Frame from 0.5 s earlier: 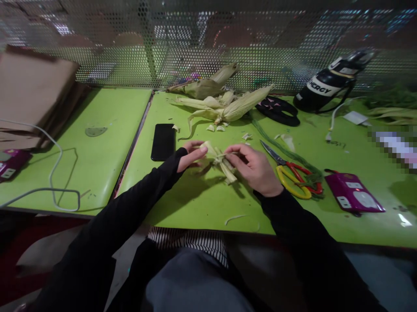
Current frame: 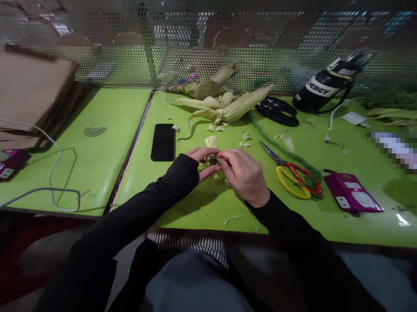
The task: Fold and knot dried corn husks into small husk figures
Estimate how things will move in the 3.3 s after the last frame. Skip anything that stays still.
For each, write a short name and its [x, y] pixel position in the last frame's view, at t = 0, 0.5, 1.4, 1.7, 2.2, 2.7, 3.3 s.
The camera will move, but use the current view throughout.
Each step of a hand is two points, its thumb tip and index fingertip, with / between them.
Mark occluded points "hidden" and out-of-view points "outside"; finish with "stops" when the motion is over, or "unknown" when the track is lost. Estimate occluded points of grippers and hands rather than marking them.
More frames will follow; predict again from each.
left hand: [218, 165]/[218, 152] [214, 157]/[207, 151] [220, 162]/[211, 154] [221, 162]/[208, 155] [220, 163]/[212, 154] [218, 165]/[210, 155] [215, 159]/[203, 150]
right hand: [219, 159]/[217, 158] [221, 157]/[218, 157] [219, 159]/[216, 152] [216, 160]/[213, 156] [232, 153]/[231, 147] [231, 155]/[229, 150] [218, 165]/[213, 160]

